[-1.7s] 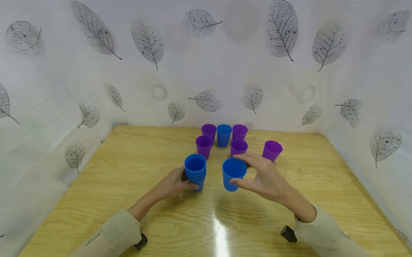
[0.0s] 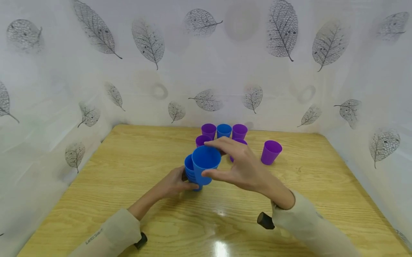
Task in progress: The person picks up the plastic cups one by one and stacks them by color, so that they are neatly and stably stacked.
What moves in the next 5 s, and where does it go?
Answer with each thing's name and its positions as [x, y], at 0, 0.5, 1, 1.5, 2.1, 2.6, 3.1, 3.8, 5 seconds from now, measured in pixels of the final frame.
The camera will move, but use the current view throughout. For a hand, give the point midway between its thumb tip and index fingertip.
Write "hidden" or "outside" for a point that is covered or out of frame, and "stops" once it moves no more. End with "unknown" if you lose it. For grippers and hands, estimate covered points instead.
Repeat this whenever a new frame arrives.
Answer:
blue plastic cup: [206, 164] [198, 151] [197, 148] [195, 163] stops
right hand: [204, 161] [197, 147] [195, 143] [196, 149] [208, 143] [219, 136] [226, 128] [227, 125] [223, 128]

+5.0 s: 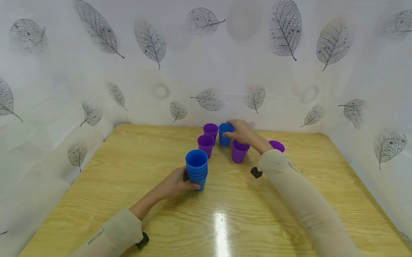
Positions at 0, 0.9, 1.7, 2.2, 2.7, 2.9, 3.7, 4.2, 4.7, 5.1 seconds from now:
blue plastic cup: [225, 134] [228, 126] [237, 146] [244, 159] [247, 173] [245, 177] [234, 173] [227, 163] [211, 154] [206, 148]
right hand: [225, 128] [229, 121] [236, 142] [240, 156] [242, 168] [241, 170] [229, 166] [219, 155] [209, 144] [203, 138]

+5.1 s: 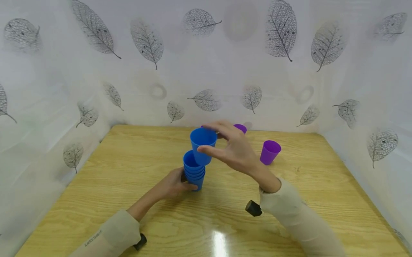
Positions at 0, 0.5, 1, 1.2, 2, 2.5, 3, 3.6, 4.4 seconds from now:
stack of blue plastic cups: [195, 178] [196, 177] [196, 178] [196, 178] [193, 176] [188, 173] [181, 169] [172, 159] [169, 147]
blue plastic cup: [193, 165] [194, 166] [194, 167] [194, 167] [193, 166] [187, 163] [180, 157] [170, 148] [166, 136]
blue plastic cup: [203, 146] [196, 145] [195, 148] [194, 158] [192, 157] [187, 154] [178, 149] [169, 141] [165, 129]
left hand: [196, 176] [197, 176] [197, 176] [197, 177] [195, 177] [189, 175] [182, 170] [173, 162] [169, 149]
right hand: [200, 138] [193, 138] [192, 144] [193, 148] [210, 156] [229, 165] [248, 168] [273, 165] [274, 152]

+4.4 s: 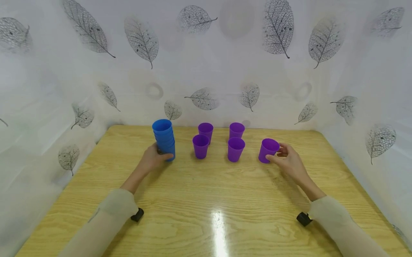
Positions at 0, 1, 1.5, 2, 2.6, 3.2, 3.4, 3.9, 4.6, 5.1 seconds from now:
stack of blue plastic cups: [166, 147] [159, 142] stops
blue plastic cup: [164, 136] [155, 131] stops
blue plastic cup: [162, 129] [154, 124] stops
purple plastic cup: [268, 151] [269, 150] [270, 151] [270, 153] [271, 158] [271, 165] [270, 167] [267, 172] stops
left hand: [167, 149] [159, 144] [156, 143] [153, 145] [164, 154] [179, 151] [181, 146] [188, 142] [198, 139] [200, 140]
right hand: [272, 150] [268, 146] [267, 148] [267, 149] [267, 155] [267, 163] [267, 165] [264, 171] stops

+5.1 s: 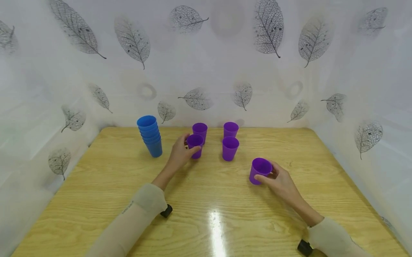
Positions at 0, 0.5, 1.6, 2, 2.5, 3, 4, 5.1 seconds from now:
purple plastic cup: [195, 146] [194, 146] [224, 148] [244, 148] [262, 152] [262, 165] stops
left hand: [194, 140] [194, 141] [226, 143] [247, 143] [264, 147] [265, 153] [232, 145] [230, 142]

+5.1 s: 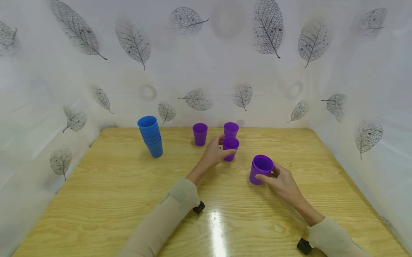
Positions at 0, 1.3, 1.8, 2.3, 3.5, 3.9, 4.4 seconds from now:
purple plastic cup: [230, 149] [225, 149] [223, 147] [234, 146] [265, 150] [267, 152] [264, 162]
left hand: [230, 143] [228, 144] [228, 143] [238, 142] [272, 146] stops

